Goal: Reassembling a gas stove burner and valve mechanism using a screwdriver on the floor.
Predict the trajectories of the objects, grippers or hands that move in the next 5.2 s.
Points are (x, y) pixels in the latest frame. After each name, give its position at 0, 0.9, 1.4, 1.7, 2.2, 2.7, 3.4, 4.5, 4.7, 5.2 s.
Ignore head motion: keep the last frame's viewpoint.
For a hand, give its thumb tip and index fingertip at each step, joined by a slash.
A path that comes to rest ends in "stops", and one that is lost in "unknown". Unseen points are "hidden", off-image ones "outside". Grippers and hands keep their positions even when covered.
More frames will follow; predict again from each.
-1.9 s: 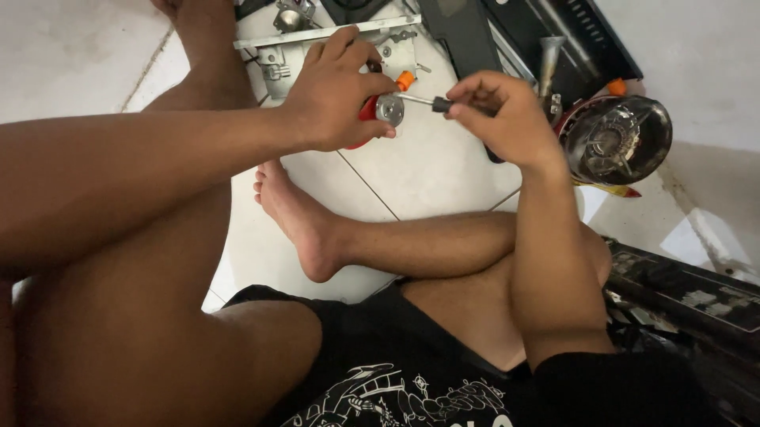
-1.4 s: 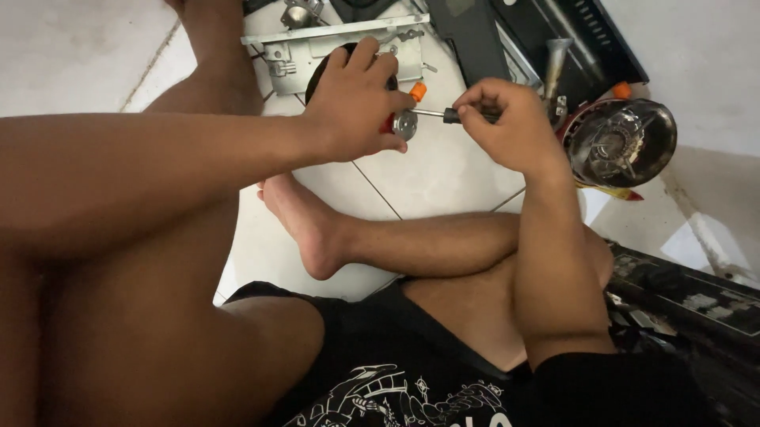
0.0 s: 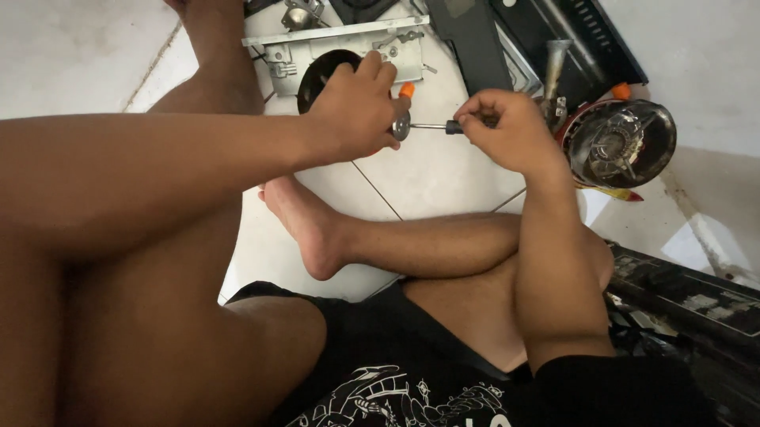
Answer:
red camping stove with metal windshield: (350, 101) (326, 112) (325, 110) (355, 112) (368, 106) (363, 118) (355, 107) (372, 90) (370, 92) (379, 92)
black-handled screwdriver: (451, 127) (422, 123) (418, 124) (442, 89) (452, 94) (442, 115) (417, 132) (456, 86) (457, 89) (455, 78)
left hand: (394, 140)/(393, 100) (368, 144)/(364, 112) (365, 142)/(363, 111) (378, 104)/(389, 69) (379, 74)/(387, 38) (383, 83)/(380, 61) (376, 92)/(378, 57) (369, 60)/(375, 25) (371, 59)/(373, 25) (376, 67)/(384, 29)
right hand: (467, 124)/(460, 118) (431, 130)/(433, 123) (426, 131)/(428, 123) (444, 105)/(441, 89) (413, 121)/(443, 121) (404, 123)/(414, 111) (407, 123)/(427, 129) (424, 112)/(447, 116) (424, 114)/(449, 119) (452, 92)/(451, 106)

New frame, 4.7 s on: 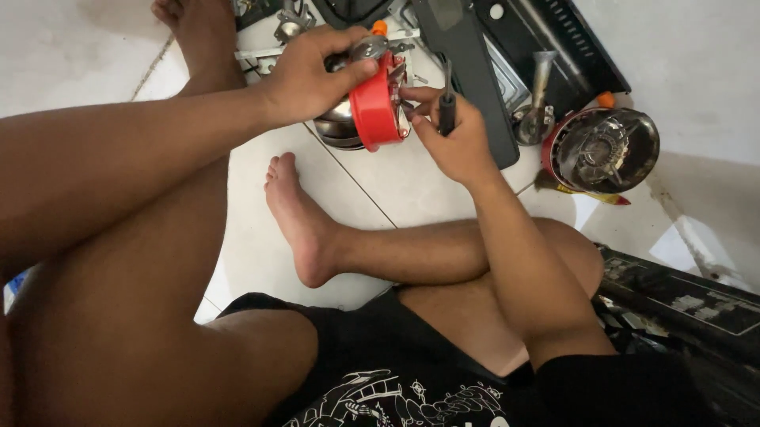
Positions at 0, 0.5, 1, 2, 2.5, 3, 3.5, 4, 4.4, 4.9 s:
red camping stove with metal windshield: (363, 102) (373, 102) (374, 101) (372, 125) (373, 135) (361, 109) (385, 95) (378, 98) (374, 96) (386, 92)
black-handled screwdriver: (448, 100) (445, 90) (439, 109) (461, 85) (476, 66) (443, 117) (505, 90) (494, 77) (446, 109) (460, 93)
left hand: (364, 70)/(367, 39) (370, 79)/(377, 42) (369, 85)/(370, 42) (374, 107)/(383, 77) (378, 89)/(394, 87) (359, 52)/(373, 54) (362, 46)/(383, 35) (365, 62)/(380, 42) (366, 69)/(372, 34) (377, 75)/(379, 39)
right hand: (417, 124)/(440, 128) (443, 102)/(442, 117) (443, 125)/(441, 120) (463, 98)/(460, 100) (444, 87)/(453, 95) (415, 130)/(420, 120) (458, 93)/(479, 111) (453, 98)/(470, 101) (419, 120)/(425, 109) (431, 106)/(435, 104)

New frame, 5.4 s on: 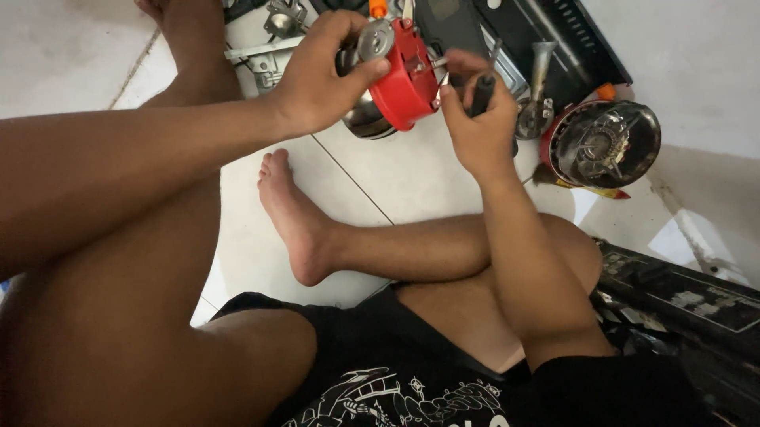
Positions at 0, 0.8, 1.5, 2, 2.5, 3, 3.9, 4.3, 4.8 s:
red camping stove with metal windshield: (392, 81) (377, 88) (368, 136) (351, 128) (366, 129) (385, 148) (413, 151) (421, 151) (400, 137)
black-handled screwdriver: (486, 81) (455, 95) (424, 98) (409, 97) (424, 94) (442, 90) (455, 78) (451, 76) (443, 70)
left hand: (374, 68)/(369, 31) (372, 72)/(365, 39) (384, 135)/(369, 95) (381, 156)/(378, 110) (405, 157)/(403, 131) (396, 217)/(407, 212) (374, 61)/(390, 81) (386, 70)/(401, 123) (372, 71)/(379, 78)
right hand: (447, 95)/(469, 106) (433, 128)/(456, 127) (407, 133)/(412, 124) (403, 114)/(387, 118) (429, 94)/(410, 109) (423, 108)/(434, 118) (448, 105)/(445, 112) (444, 95)/(436, 98) (436, 84)/(427, 82)

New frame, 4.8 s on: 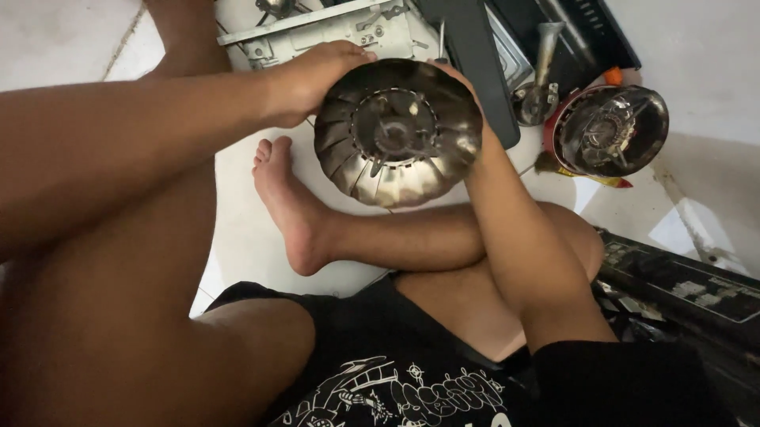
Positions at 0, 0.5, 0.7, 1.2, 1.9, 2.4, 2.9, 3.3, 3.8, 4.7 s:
red camping stove with metal windshield: (398, 128) (370, 180) (372, 172) (381, 175) (377, 153) (375, 151) (358, 129) (371, 132) (366, 129) (325, 125)
black-handled screwdriver: (442, 59) (437, 81) (428, 72) (430, 75) (437, 67) (421, 84) (432, 79) (430, 73) (438, 68) (411, 123)
left hand: (370, 59)/(377, 66) (381, 153)/(380, 123) (368, 169)/(378, 126) (361, 185)/(355, 149) (363, 120)/(357, 123) (347, 91)/(348, 124) (348, 67)/(345, 99) (376, 136)/(377, 71) (345, 164)/(410, 116) (310, 178)/(343, 100)
right hand: (435, 74)/(426, 72) (416, 82)/(420, 100) (412, 84)/(409, 93) (413, 94)/(417, 105) (412, 109)/(434, 103) (401, 105)/(401, 117) (410, 94)/(408, 101) (419, 94)/(422, 98) (423, 90)/(422, 94) (408, 124)/(412, 127)

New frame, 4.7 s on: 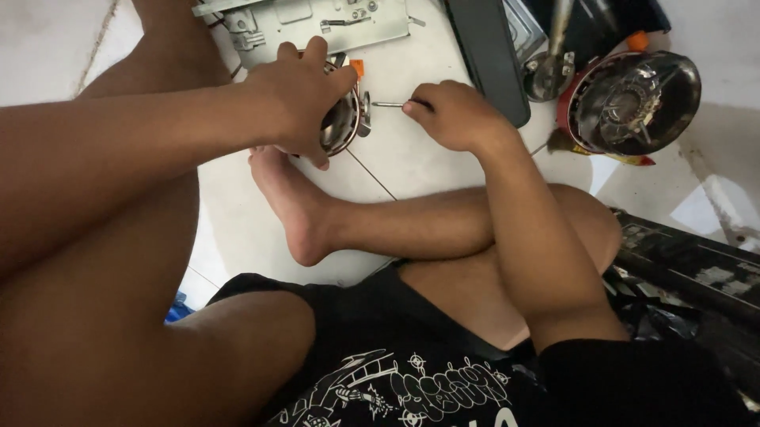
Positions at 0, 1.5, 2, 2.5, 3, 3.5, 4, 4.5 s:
right hand: (413, 107)/(417, 110) (410, 105)/(414, 102) (409, 104)/(414, 101) (414, 111)/(413, 103) (414, 109)/(412, 109) (408, 111)/(405, 110) (408, 108)/(399, 101) (397, 119)/(387, 79)

